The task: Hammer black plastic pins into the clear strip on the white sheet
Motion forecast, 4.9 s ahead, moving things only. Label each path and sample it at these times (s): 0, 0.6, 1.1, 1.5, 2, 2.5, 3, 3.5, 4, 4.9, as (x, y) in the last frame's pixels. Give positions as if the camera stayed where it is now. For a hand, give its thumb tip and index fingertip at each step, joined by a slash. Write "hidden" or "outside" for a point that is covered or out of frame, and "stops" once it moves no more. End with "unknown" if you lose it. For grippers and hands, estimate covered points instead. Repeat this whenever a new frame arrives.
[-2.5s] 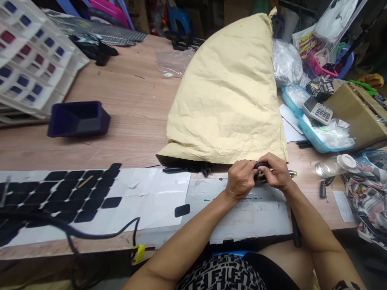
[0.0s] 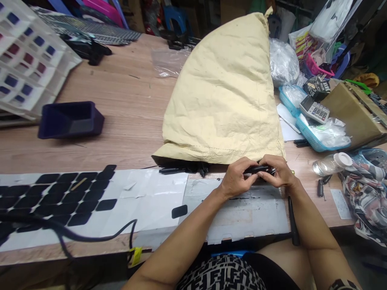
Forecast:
small hammer with black handle and yellow tip: (291, 208) (291, 208) (291, 199) (299, 212) (265, 227) (263, 225) (262, 222) (258, 224) (279, 203) (283, 206)
oblong black plastic piece: (258, 169) (252, 181) (231, 197) (237, 196) (243, 194) (245, 195) (243, 190) (245, 191) (244, 188) hidden
left hand: (257, 173)/(259, 168) (250, 184)/(255, 180) (232, 200)/(233, 192) (236, 199)/(240, 193) (244, 197)/(244, 192) (246, 198)/(246, 194) (244, 192)/(245, 191) (244, 193)/(245, 193) (243, 192)/(243, 191) unknown
right hand: (258, 173)/(259, 170) (296, 172)/(295, 172) (289, 200)/(293, 197) (294, 215)/(300, 212) (266, 238)/(267, 217) (263, 234)/(265, 214) (263, 232)/(264, 209) (259, 231)/(258, 207) (278, 208)/(282, 189) (281, 208)/(285, 190)

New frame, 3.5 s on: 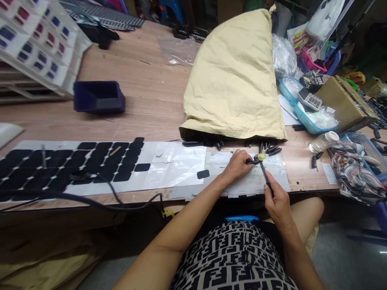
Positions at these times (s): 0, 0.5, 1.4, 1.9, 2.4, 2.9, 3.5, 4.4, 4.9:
small hammer with black handle and yellow tip: (267, 178) (281, 166) (284, 169) (286, 168) (287, 169) (286, 168) (286, 168) (273, 172) (265, 171)
oblong black plastic piece: hidden hidden hidden hidden (254, 152) (248, 159) stops
right hand: (267, 186)/(265, 170) (280, 172)/(283, 160) (283, 173)/(285, 161) (284, 173)/(285, 162) (284, 174)/(285, 164) (284, 173)/(286, 163) (283, 173)/(286, 162) (271, 181)/(270, 167) (266, 179)/(264, 165)

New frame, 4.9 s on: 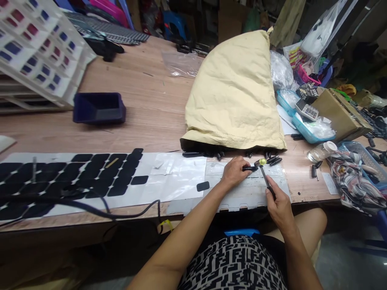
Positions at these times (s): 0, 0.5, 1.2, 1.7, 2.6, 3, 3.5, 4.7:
small hammer with black handle and yellow tip: (267, 182) (279, 175) (288, 177) (289, 177) (289, 175) (289, 176) (286, 178) (277, 178)
oblong black plastic piece: (250, 168) (250, 168) (262, 240) hidden hidden hidden hidden hidden
oblong black plastic piece: hidden hidden hidden hidden (215, 156) (241, 171) (251, 170) (253, 168)
left hand: (250, 171)/(251, 168) (250, 171)/(250, 168) (262, 237)/(262, 236) unknown
right hand: (267, 190)/(265, 175) (276, 180)/(277, 170) (284, 178)/(285, 171) (284, 178)/(284, 171) (284, 178)/(285, 172) (284, 179)/(284, 172) (283, 182)/(280, 175) (275, 183)/(276, 172)

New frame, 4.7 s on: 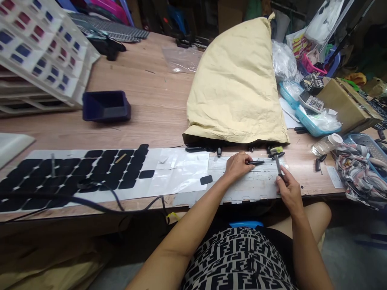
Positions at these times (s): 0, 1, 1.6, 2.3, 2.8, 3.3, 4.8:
small hammer with black handle and yellow tip: (280, 172) (287, 171) (287, 171) (287, 172) (286, 172) (270, 176) (289, 173)
oblong black plastic piece: (220, 151) (220, 151) (218, 150) (253, 163) (252, 163) (252, 163) hidden
left hand: (253, 166)/(252, 164) (257, 220)/(256, 212) (223, 151)/(217, 152) (250, 166)/(251, 161) (252, 165)/(251, 162) (253, 165)/(252, 162) (261, 211)/(257, 215)
right hand: (277, 177)/(278, 166) (283, 173)/(283, 168) (283, 173)/(283, 167) (283, 174)/(283, 168) (286, 176)/(283, 168) (270, 183)/(268, 171) (286, 174)/(285, 167)

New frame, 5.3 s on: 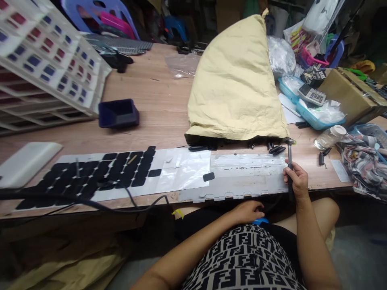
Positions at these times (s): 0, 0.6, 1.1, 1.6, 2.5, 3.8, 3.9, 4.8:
small hammer with black handle and yellow tip: (290, 168) (290, 168) (288, 167) (287, 169) (271, 173) (289, 166) stops
oblong black plastic piece: (197, 149) (199, 148) (255, 159) (257, 160) (256, 158) hidden hidden hidden
left hand: (264, 216)/(265, 211) (198, 151)/(197, 147) (255, 162)/(255, 160) (256, 162)/(256, 159) (258, 162)/(258, 158) unknown
right hand: (286, 167)/(285, 161) (285, 167)/(284, 161) (284, 168)/(283, 162) (286, 170)/(282, 165) (271, 179)/(270, 172) (288, 166)/(286, 162) stops

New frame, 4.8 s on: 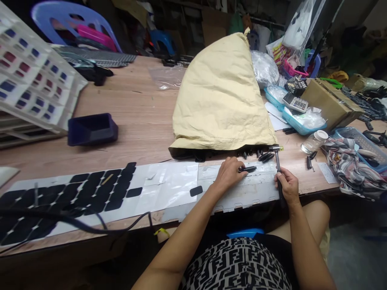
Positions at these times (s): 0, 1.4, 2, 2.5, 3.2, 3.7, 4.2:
small hammer with black handle and yellow tip: (279, 172) (270, 174) (272, 171) (272, 171) (272, 171) (272, 171) (263, 178)
oblong black plastic piece: (247, 169) (247, 167) (263, 227) hidden hidden hidden hidden
oblong black plastic piece: hidden hidden hidden hidden (242, 155) (245, 169) (245, 166)
left hand: (247, 172)/(244, 169) (249, 171)/(247, 166) (262, 230)/(264, 223) unknown
right hand: (277, 172)/(275, 168) (268, 180)/(269, 172) (271, 178)/(271, 168) (271, 178)/(271, 168) (271, 178)/(271, 168) (271, 178)/(271, 168) (264, 186)/(262, 179)

